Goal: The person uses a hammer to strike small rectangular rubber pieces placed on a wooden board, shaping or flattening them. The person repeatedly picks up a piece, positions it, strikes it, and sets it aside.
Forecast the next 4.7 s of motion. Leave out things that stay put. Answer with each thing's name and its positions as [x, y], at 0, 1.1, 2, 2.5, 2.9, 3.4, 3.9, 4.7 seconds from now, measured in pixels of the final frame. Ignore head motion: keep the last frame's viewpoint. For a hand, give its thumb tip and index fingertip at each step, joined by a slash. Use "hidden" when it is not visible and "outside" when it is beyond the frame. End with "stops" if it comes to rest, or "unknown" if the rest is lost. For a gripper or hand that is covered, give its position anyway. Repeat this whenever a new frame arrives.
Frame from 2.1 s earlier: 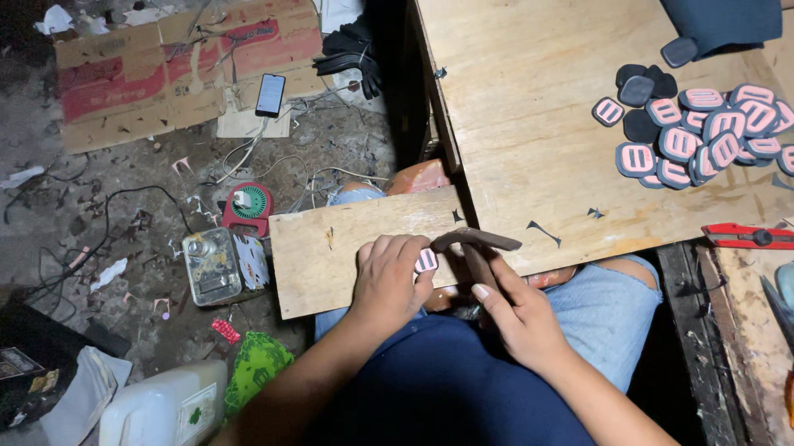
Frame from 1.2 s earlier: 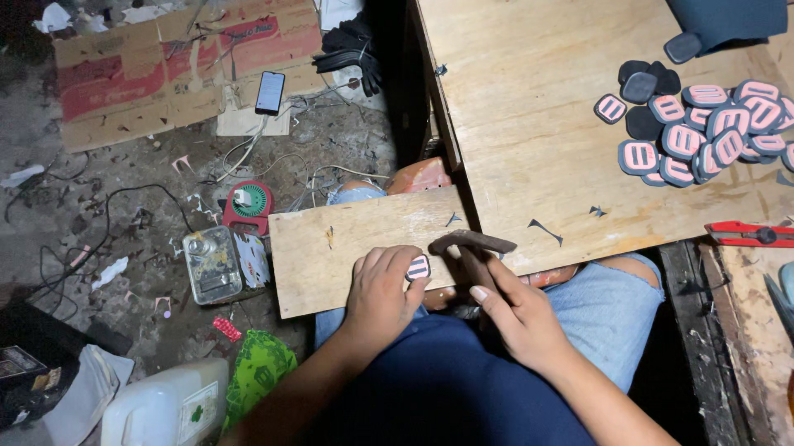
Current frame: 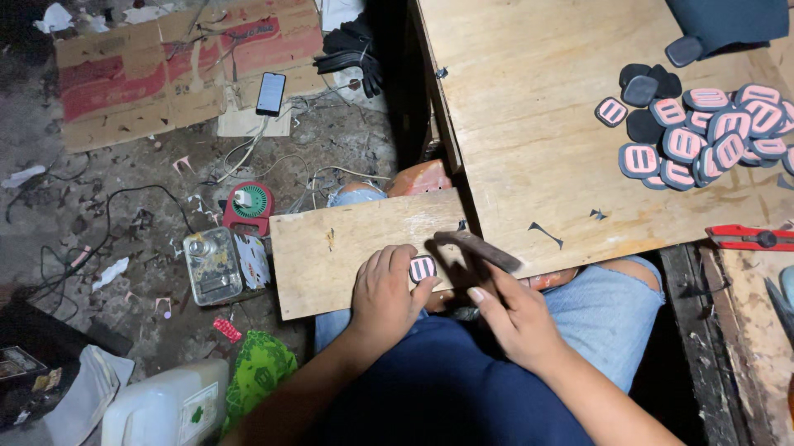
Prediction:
wooden-handled hammer: [481, 268] [560, 254] [591, 248] [601, 235] [552, 210] [552, 204] [562, 213] [562, 213]
black and pink rubber piece: [423, 268] [453, 223] [456, 216] [463, 222] [472, 218] [478, 228] [577, 152] [672, 48]
black and pink rubber piece: [640, 160] [640, 160] [640, 160] [640, 160] [640, 160] [640, 160] [640, 160] [617, 155]
black and pink rubber piece: [644, 126] [644, 126] [644, 126] [644, 126] [644, 126] [644, 126] [644, 126] [619, 128]
left hand: [430, 283]/[413, 253] [457, 218]/[457, 220] [470, 223]/[465, 199] [473, 219]/[474, 214] [468, 230]/[472, 221] [471, 237]/[482, 232] [465, 227]/[481, 210] [468, 236]/[473, 226]
right hand: [474, 298]/[473, 261] [568, 247]/[555, 211] [594, 233]/[577, 206] [593, 231]/[589, 199] [540, 227]/[552, 184] [539, 214]/[553, 179] [607, 146]/[605, 136] [614, 153]/[647, 138]

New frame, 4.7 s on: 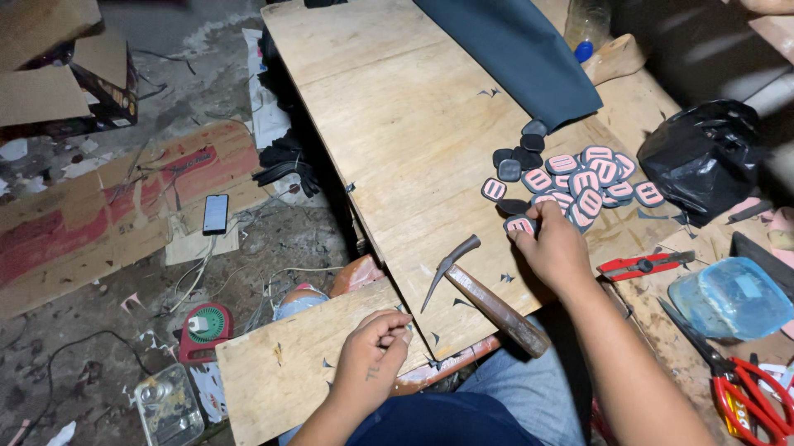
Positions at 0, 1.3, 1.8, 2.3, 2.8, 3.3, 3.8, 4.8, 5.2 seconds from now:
wooden-handled hammer: [479, 297] [478, 287] [464, 274] [370, 179] [378, 181] [381, 177] [374, 176] [378, 183] [380, 182]
black and pink rubber piece: [520, 227] [381, 256] [377, 230] [378, 225] stops
black and pink rubber piece: [512, 207] [457, 220] [457, 220] hidden hidden hidden hidden hidden hidden
left hand: [407, 337]/[410, 324] [379, 253]/[379, 245] [380, 221]/[376, 219] [380, 219]/[369, 218] [374, 219]/[371, 217] [373, 217]/[369, 218] [372, 218]/[371, 217] [366, 217]/[363, 217] [365, 218]/[362, 217]
right hand: [512, 231]/[534, 214] [514, 339]/[503, 285] [435, 271]/[442, 252] [389, 209]/[401, 192] [388, 214]/[399, 200] [393, 212]/[403, 197] [387, 211]/[399, 196] [393, 214]/[400, 198] [392, 216]/[401, 200]

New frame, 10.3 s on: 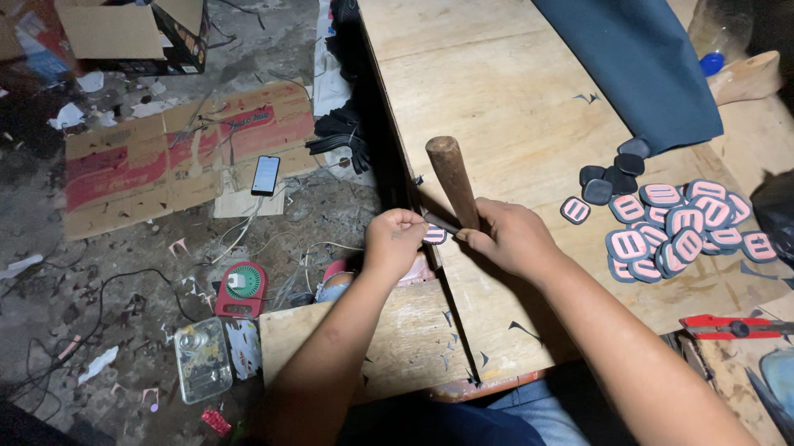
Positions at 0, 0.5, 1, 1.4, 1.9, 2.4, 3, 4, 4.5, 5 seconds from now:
wooden-handled hammer: [459, 196] [457, 192] [452, 191] [448, 195] [447, 196] [447, 195] [562, 430] [467, 403] [459, 397] [455, 404]
black and pink rubber piece: [434, 234] [435, 232] [436, 232] [436, 233] [437, 234] [436, 235] [415, 320] [419, 405] stops
left hand: [427, 224]/[426, 223] [429, 224]/[427, 224] [426, 226]/[422, 227] [422, 223]/[422, 222] [429, 225]/[424, 224] [433, 233]/[428, 226] [410, 320]/[409, 310] [420, 436]/[422, 417] [415, 433]/[418, 419] [425, 415]/[411, 394]
right hand: [459, 236]/[467, 218] [462, 233]/[467, 212] [462, 233]/[470, 214] [463, 236]/[470, 217] [462, 235]/[477, 219] [467, 238]/[477, 222] [559, 432]/[541, 388] [469, 434]/[466, 399] [463, 426]/[462, 387] [458, 434]/[459, 408]

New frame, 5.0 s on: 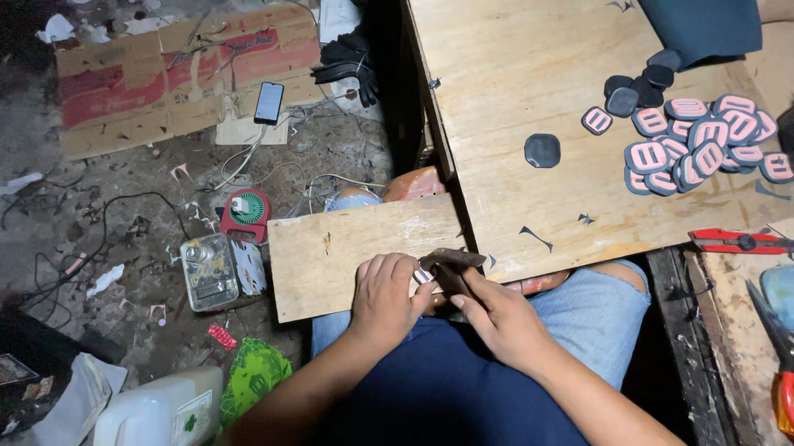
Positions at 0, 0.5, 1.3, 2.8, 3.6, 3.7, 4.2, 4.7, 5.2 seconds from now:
wooden-handled hammer: [457, 276] [478, 265] [468, 269] [498, 272] [539, 231] [558, 227] [549, 215] [560, 217] [560, 217]
black and pink rubber piece: [423, 275] [428, 268] [418, 267] [419, 257] [453, 233] [449, 226] [457, 248] [560, 165] [624, 94]
left hand: [427, 287]/[416, 264] [433, 286]/[429, 254] [425, 285]/[411, 245] [421, 275]/[419, 257] [457, 231]/[460, 229] [448, 224]/[457, 226] [452, 242]/[456, 239] [465, 240]/[468, 235] [458, 246]/[461, 241]
right hand: [459, 301]/[461, 281] [476, 292]/[478, 261] [466, 293]/[464, 269] [493, 290]/[488, 267] [535, 243]/[542, 210] [538, 243]/[543, 209] [535, 226]/[538, 192] [570, 162]/[564, 143] [533, 152]/[556, 127]

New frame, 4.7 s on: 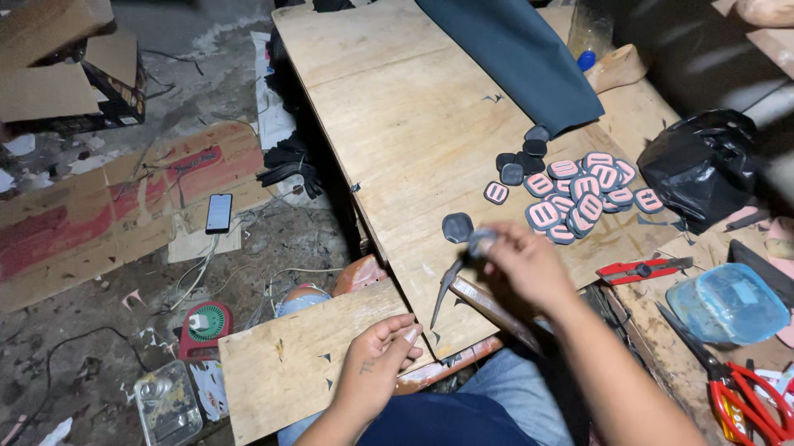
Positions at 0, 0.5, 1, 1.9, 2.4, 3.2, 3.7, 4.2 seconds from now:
wooden-handled hammer: [484, 304] [484, 304] [484, 304] [437, 241] [363, 174] [372, 179] stops
black and pink rubber piece: [483, 243] [519, 173] stops
black and pink rubber piece: [458, 228] [456, 227] [401, 291] [383, 225] stops
left hand: [411, 335]/[416, 326] [408, 340]/[412, 333] [399, 283]/[406, 279] [377, 224]/[377, 217] [380, 221]/[375, 216] [375, 221]/[374, 219] stops
right hand: [484, 246]/[478, 228] [455, 238]/[470, 213] [434, 325]/[431, 298] [427, 262]/[430, 246] [385, 210]/[397, 188] [389, 215]/[401, 196] [389, 214]/[402, 195] [397, 217]/[406, 197]

